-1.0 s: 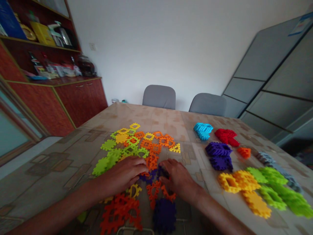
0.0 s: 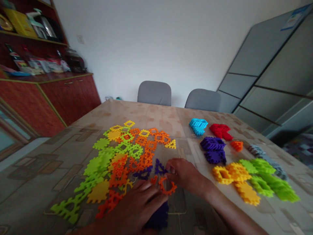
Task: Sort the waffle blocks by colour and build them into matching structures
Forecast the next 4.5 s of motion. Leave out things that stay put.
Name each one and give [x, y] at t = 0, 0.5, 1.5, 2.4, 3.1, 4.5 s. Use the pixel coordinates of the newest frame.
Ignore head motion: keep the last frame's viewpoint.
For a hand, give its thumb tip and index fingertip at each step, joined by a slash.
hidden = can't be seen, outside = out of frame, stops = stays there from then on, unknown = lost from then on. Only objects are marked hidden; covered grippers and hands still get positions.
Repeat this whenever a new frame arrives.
stack of purple square waffle blocks: [159, 216] [158, 211] [226, 155] [218, 156] stops
left hand: outside/[171, 196] outside/[168, 189] [225, 161]/[219, 151] [209, 162]/[206, 159] [212, 157]/[210, 155] [218, 179]/[217, 164]
right hand: [168, 174]/[168, 173] [170, 172]/[169, 171] [235, 147]/[233, 151] [223, 162]/[215, 156] [228, 157]/[221, 155] [238, 156]/[230, 157]

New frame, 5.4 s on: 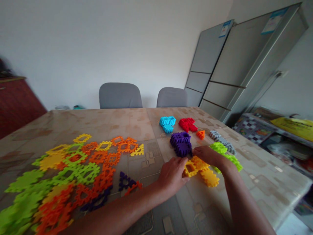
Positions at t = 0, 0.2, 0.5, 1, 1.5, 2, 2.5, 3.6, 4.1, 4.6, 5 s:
purple triangle waffle block: [126, 181] [126, 181] [126, 181] [126, 181] [123, 180] [137, 180] [147, 167] [138, 180] [139, 181] stops
purple triangle waffle block: [98, 200] [98, 200] [98, 200] [98, 200] [105, 193] [110, 187] [126, 176] [124, 180] stops
left hand: [189, 178]/[187, 162] [189, 179]/[188, 162] [189, 181]/[189, 162] [102, 186]/[112, 182] [97, 201]/[108, 192] [102, 196]/[105, 196] [125, 178]/[124, 180] [86, 203]/[95, 196] [85, 203]/[97, 197] [85, 204]/[97, 200] [84, 206]/[96, 203]
right hand: [193, 150]/[194, 159] [193, 151]/[194, 160] [192, 150]/[194, 158] [164, 161]/[160, 160] [129, 189]/[129, 180] [142, 189]/[139, 178] [152, 173]/[148, 166] [134, 169]/[126, 175] [137, 171]/[137, 174] [146, 180]/[135, 181] [146, 186]/[136, 183]

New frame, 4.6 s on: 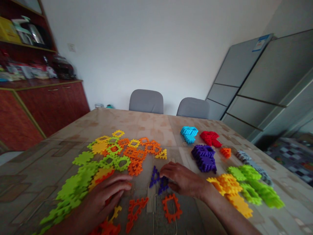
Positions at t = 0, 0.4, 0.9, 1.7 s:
purple triangle waffle block: [163, 185] [163, 185] [156, 178] [159, 177]
right hand: [169, 184]/[160, 182] [169, 191]/[161, 185] [162, 180]/[154, 176] [168, 183]/[162, 178]

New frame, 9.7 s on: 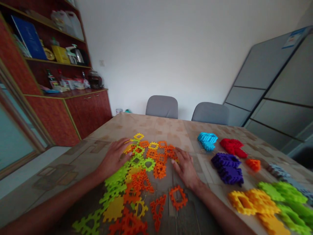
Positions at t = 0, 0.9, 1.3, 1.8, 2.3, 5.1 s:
orange square frame waffle block: [178, 197] [178, 197] [178, 197] [178, 197] [178, 197] [189, 232]
yellow triangle waffle block: hidden [180, 174] [185, 177] [184, 184] [185, 187] [190, 179]
left hand: [133, 152]/[134, 145] [147, 150]/[150, 148] [135, 153]/[138, 152] [140, 170]/[147, 164] [143, 168]/[148, 168] [158, 229]/[172, 206]
right hand: [172, 162]/[171, 152] [171, 159]/[167, 156] [183, 165]/[178, 163] [182, 170]/[176, 167] [180, 170]/[174, 164] outside/[191, 222]

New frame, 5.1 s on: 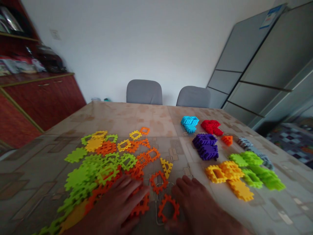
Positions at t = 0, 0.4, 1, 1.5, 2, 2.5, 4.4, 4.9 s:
orange square frame waffle block: [169, 210] [171, 208] [174, 206] [186, 183] [183, 185] [171, 193] hidden hidden
orange square frame waffle block: [158, 181] [158, 181] [160, 185] [163, 193] [170, 195] [170, 198] hidden hidden
left hand: [137, 216]/[151, 192] [139, 205]/[152, 185] [155, 195]/[162, 186] [154, 201]/[174, 188] [164, 191]/[170, 174] [148, 181]/[155, 177] [240, 161]/[236, 156] [243, 164]/[239, 158]

